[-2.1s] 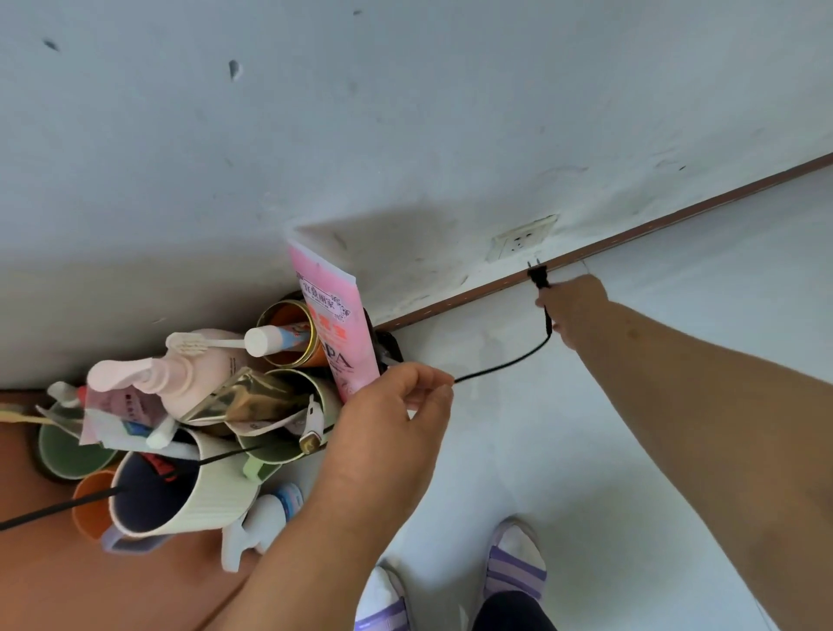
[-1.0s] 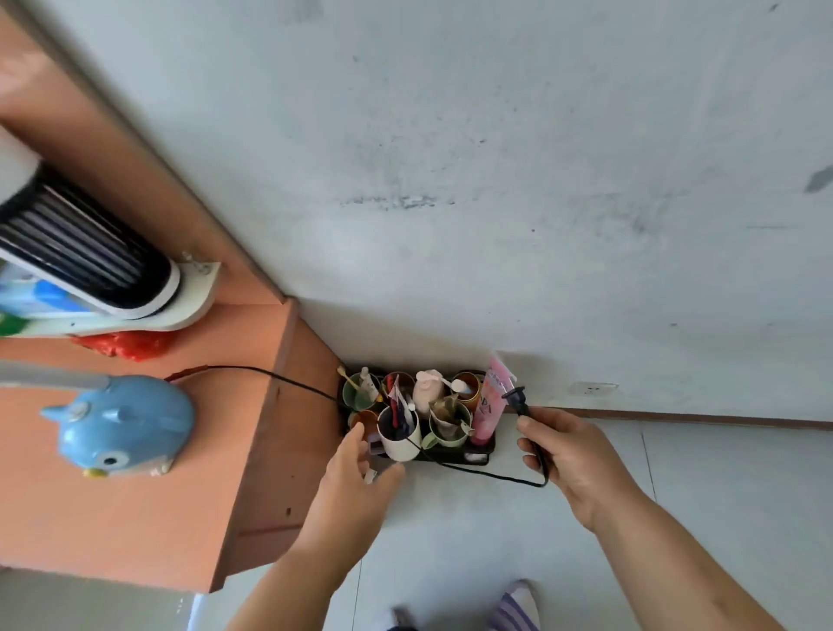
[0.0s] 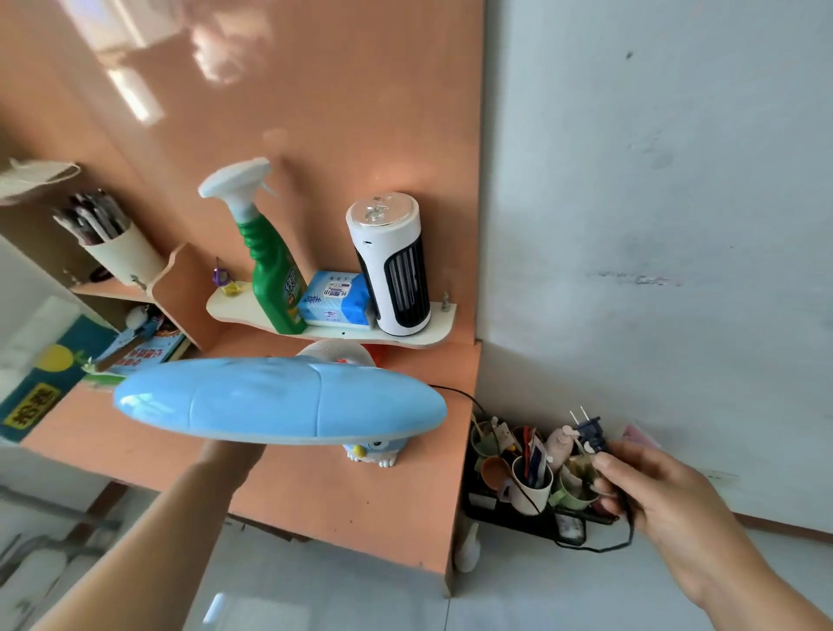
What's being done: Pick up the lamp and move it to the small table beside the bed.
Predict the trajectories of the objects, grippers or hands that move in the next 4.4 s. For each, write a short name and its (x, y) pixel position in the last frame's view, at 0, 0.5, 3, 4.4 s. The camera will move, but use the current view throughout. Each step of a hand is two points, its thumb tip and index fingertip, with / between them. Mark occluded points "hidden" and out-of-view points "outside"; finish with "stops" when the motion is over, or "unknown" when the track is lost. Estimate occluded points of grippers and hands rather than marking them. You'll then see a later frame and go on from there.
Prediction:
blue bird-shaped desk lamp: (312, 401) (312, 401) outside hidden
black lamp plug with cord: (592, 435) (551, 407) hidden hidden
right hand: (596, 461)/(589, 452) (554, 435)/(549, 424) unknown

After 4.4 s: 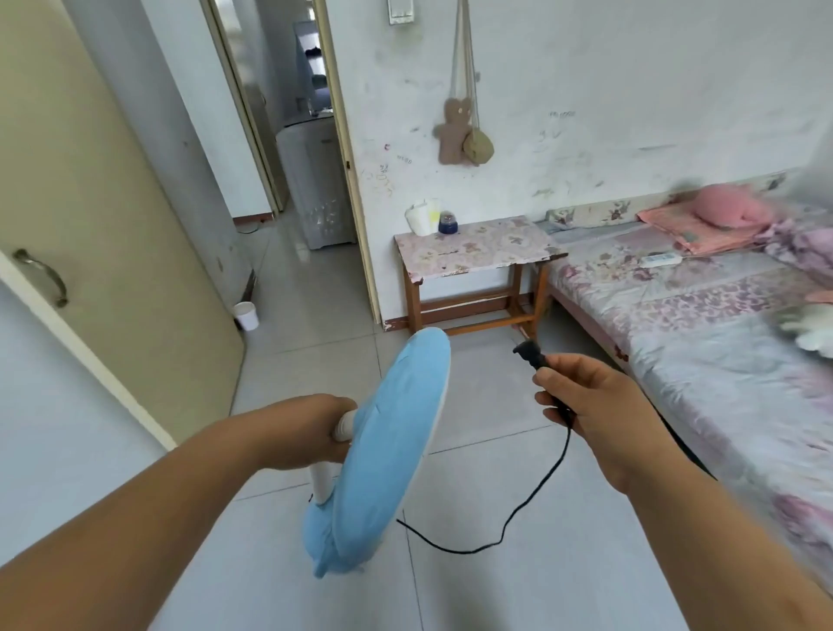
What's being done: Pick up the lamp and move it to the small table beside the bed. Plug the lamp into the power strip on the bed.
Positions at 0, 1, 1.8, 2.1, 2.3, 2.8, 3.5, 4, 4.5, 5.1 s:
blue bird-shaped desk lamp: (374, 458) (468, 293) (499, 257) (508, 257) (512, 261) (509, 276) (511, 291) (508, 296) (430, 288) (430, 288)
black lamp plug with cord: (531, 354) (562, 159) (574, 95) (571, 101) (569, 105) (569, 134) (558, 152) (556, 157) (568, 158) (634, 198)
left hand: (358, 450)/(355, 442) (473, 221)/(474, 228) (512, 178)/(513, 178) (520, 175)/(518, 175) (520, 174)/(519, 174) (522, 180)/(523, 184) (517, 184)/(521, 184) (515, 187)/(526, 186) (542, 149)/(546, 153) (622, 158)/(624, 163)
right hand: (538, 373)/(533, 367) (566, 167)/(567, 158) (582, 96)/(579, 87) (579, 99)/(575, 93) (576, 105)/(573, 99) (575, 134)/(573, 130) (563, 152)/(560, 148) (560, 157)/(558, 155) (572, 157)/(570, 157) (637, 196)/(637, 200)

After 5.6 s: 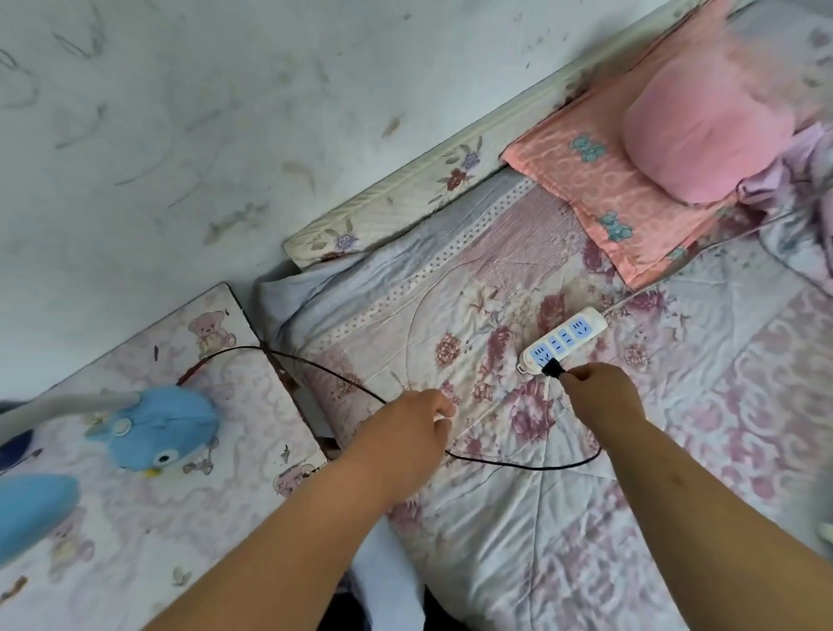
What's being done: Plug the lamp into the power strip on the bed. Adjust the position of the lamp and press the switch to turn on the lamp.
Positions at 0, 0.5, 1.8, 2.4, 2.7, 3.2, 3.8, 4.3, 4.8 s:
blue bird-shaped desk lamp: (137, 436) (137, 436) (137, 436) (137, 436) (137, 436) (137, 436) (137, 436) (97, 445) (68, 456)
black lamp plug with cord: (553, 370) (550, 357) hidden (536, 351) stops
left hand: (446, 415)/(455, 412) (443, 401)/(448, 400) (430, 434)/(428, 428) (411, 428)/(409, 422) (390, 434)/(389, 427) (261, 498)/(266, 486) outside outside outside
right hand: (564, 373)/(561, 383) (561, 353)/(565, 367) (547, 360)/(544, 347) (548, 361)/(551, 354) (543, 371)/(554, 335) (447, 417)/(452, 387) outside outside/(4, 491) outside

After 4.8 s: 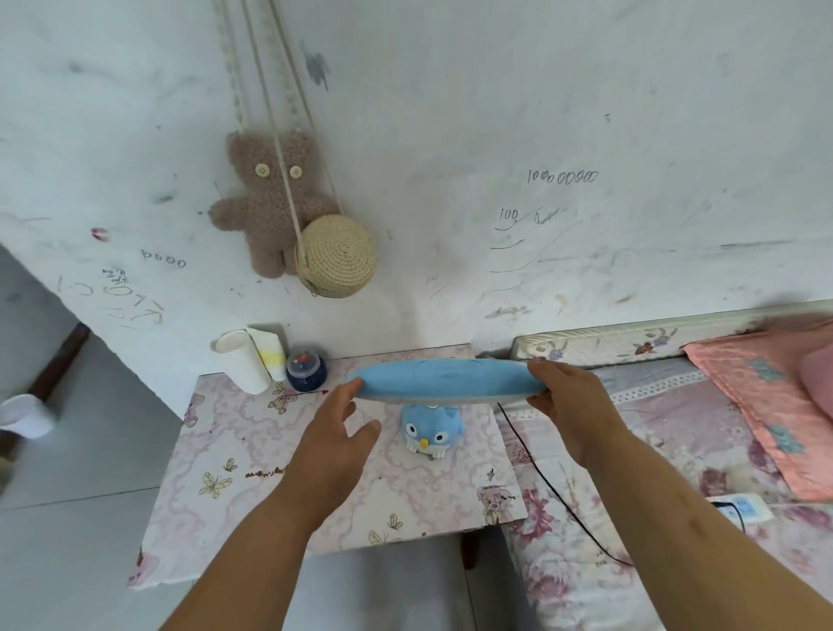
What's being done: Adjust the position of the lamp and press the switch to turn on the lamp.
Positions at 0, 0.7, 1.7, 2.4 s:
left hand: (375, 417)/(365, 371) (392, 428)/(369, 386) (363, 477)/(336, 440) (338, 567)/(324, 539)
right hand: (530, 365)/(527, 365) (533, 380)/(527, 371) (528, 446)/(522, 423) (443, 460)/(433, 438)

